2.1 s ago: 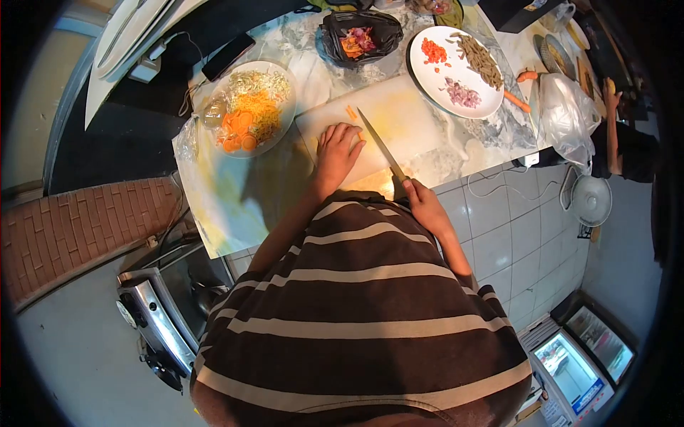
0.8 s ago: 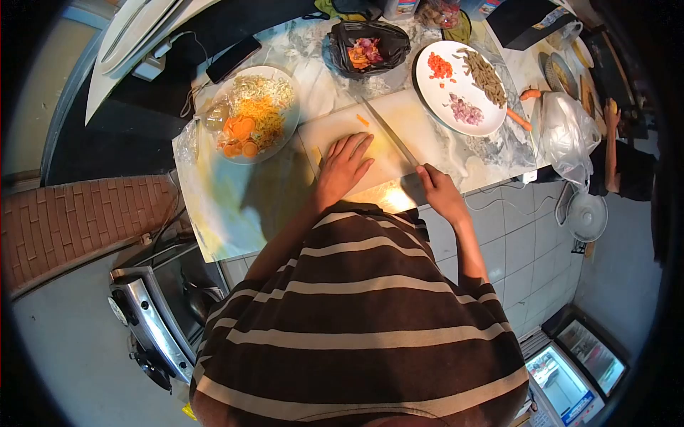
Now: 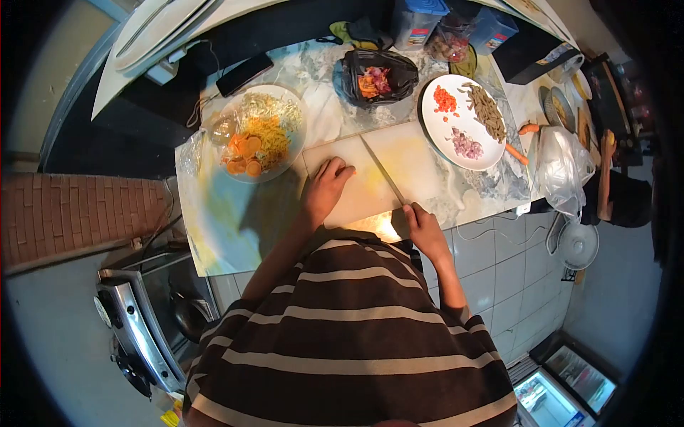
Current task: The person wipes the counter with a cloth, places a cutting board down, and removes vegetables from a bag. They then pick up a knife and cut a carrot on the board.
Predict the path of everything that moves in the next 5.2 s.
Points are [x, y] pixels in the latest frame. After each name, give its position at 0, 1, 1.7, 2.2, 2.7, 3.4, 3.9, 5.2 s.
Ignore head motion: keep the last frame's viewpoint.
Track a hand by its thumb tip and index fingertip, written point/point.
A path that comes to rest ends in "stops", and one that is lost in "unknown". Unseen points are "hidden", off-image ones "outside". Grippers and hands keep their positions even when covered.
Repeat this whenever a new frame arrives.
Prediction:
kitchen knife: [388, 176] [373, 191] [372, 190] [374, 194] [378, 201] [373, 187] [374, 191] [366, 179]
left hand: [346, 176]/[350, 170] [351, 186]/[351, 169] [351, 186]/[351, 167] [382, 123]/[375, 85] [390, 143]/[386, 106] [350, 189]/[353, 167] [350, 190]/[353, 171] [351, 191]/[352, 176]
right hand: [406, 204]/[409, 212] [392, 220]/[397, 223] [392, 222]/[399, 224] [392, 221]/[399, 222] [391, 222]/[398, 224] [397, 212]/[399, 218] [396, 216]/[401, 224] [384, 207]/[389, 213]

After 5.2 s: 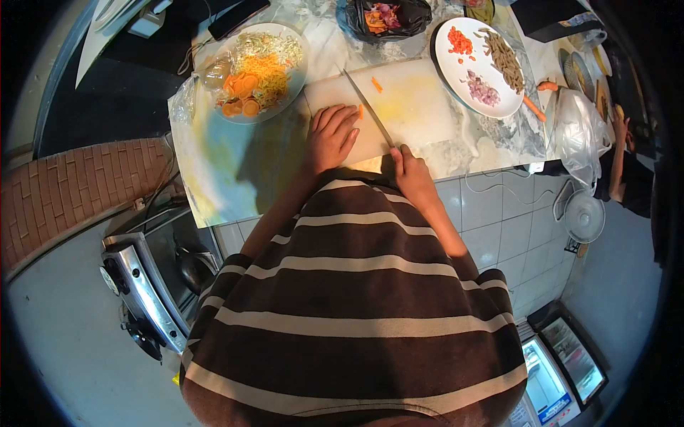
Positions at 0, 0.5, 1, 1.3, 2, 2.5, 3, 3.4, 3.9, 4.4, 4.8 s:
kitchen knife: [374, 116] [373, 117] [380, 130] [384, 128] [379, 127] [378, 126] [382, 130] [381, 130] [379, 127] stops
left hand: [357, 129]/[358, 112] [358, 132]/[360, 116] [360, 130]/[362, 112] [359, 130]/[360, 109] [359, 129]/[358, 107] [354, 123]/[352, 100] [420, 63]/[421, 36] [403, 64]/[405, 46] [335, 94]/[335, 83] [356, 127]/[359, 105] [357, 126]/[358, 103]
right hand: [394, 147]/[399, 154] [392, 146]/[398, 153] [400, 162]/[404, 168] [402, 159]/[408, 166] [399, 160]/[405, 169] [399, 159]/[405, 166] [399, 159]/[405, 167] [398, 159]/[405, 167] [400, 158]/[404, 165] [397, 160]/[407, 163] [403, 154]/[402, 155]

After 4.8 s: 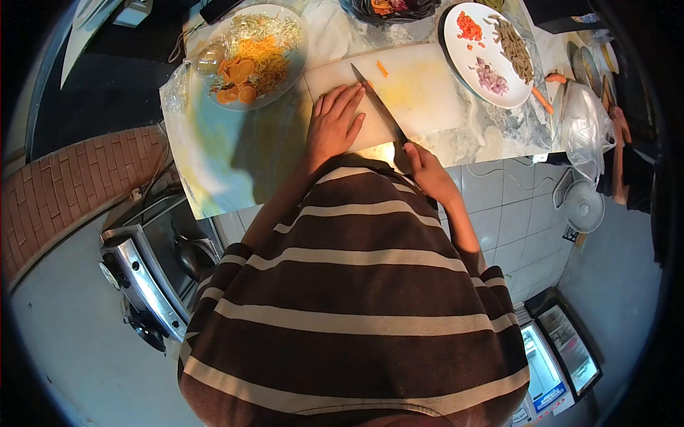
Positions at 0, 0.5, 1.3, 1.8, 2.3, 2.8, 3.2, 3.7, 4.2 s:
kitchen knife: [385, 111] [382, 109] [381, 114] [381, 118] [384, 114] [408, 108] [417, 111] [436, 109] [437, 110]
thin carrot sliver: hidden hidden hidden [355, 90] [359, 77] [363, 66] stops
left hand: [361, 112]/[363, 88] [360, 112]/[359, 87] [358, 110]/[355, 88] [357, 108]/[356, 88] [358, 90]/[353, 82] [358, 64]/[358, 58] [267, 1]/outside [235, 6]/outside [233, 8]/outside
right hand: [410, 143]/[408, 143] [404, 139]/[410, 148] [405, 145]/[409, 157] [405, 148]/[397, 153] [408, 145]/[399, 149] [427, 141]/[417, 158] [436, 148]/[422, 158] [451, 144]/[439, 160] [451, 142]/[435, 154]

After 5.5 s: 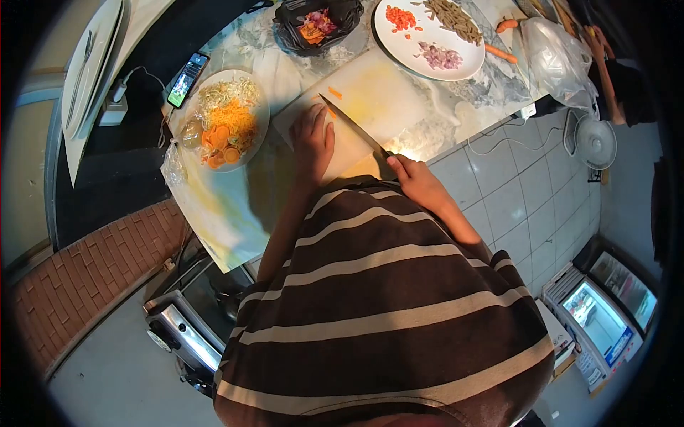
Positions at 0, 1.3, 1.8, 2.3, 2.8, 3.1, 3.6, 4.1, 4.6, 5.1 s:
left hand: [330, 123]/[327, 105] [331, 132]/[328, 118] [330, 131]/[323, 120] [331, 132]/[323, 118] [332, 132]/[324, 115] [330, 131]/[322, 116] [333, 131]/[325, 114] [330, 132]/[322, 115] stops

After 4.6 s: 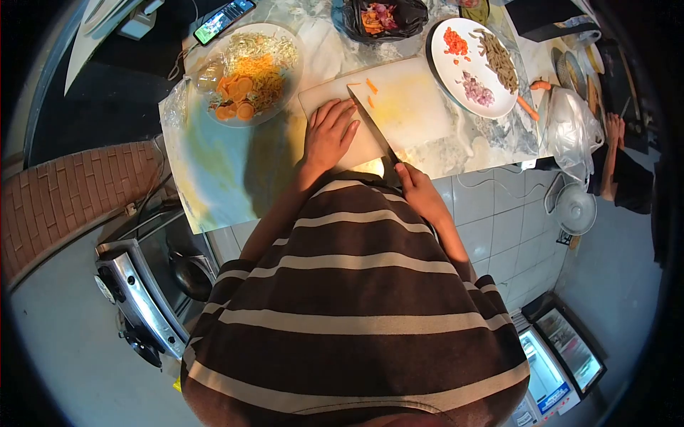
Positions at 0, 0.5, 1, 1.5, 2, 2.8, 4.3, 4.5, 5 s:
kitchen knife: [375, 130] [380, 127] [378, 131] [389, 124] [387, 133] [374, 129] stops
left hand: [355, 121]/[355, 105] [353, 120]/[353, 105] [353, 121]/[356, 107] [356, 104]/[356, 90] [359, 116]/[362, 105] [353, 127]/[355, 109] unknown

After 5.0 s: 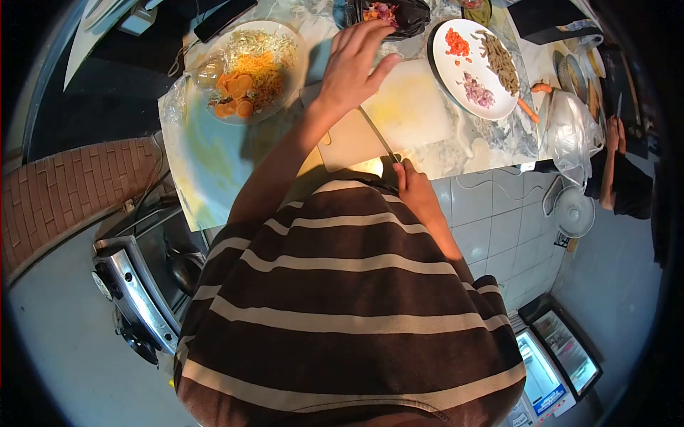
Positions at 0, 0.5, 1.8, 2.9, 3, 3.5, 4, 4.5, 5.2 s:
left hand: [391, 51]/[388, 27] [389, 66]/[389, 46] [352, 128]/[352, 110] [350, 115]/[347, 95] [348, 95]/[344, 74] [417, 92]/[426, 60] [341, 86]/[338, 66] [352, 135]/[356, 107] [351, 135]/[349, 107]

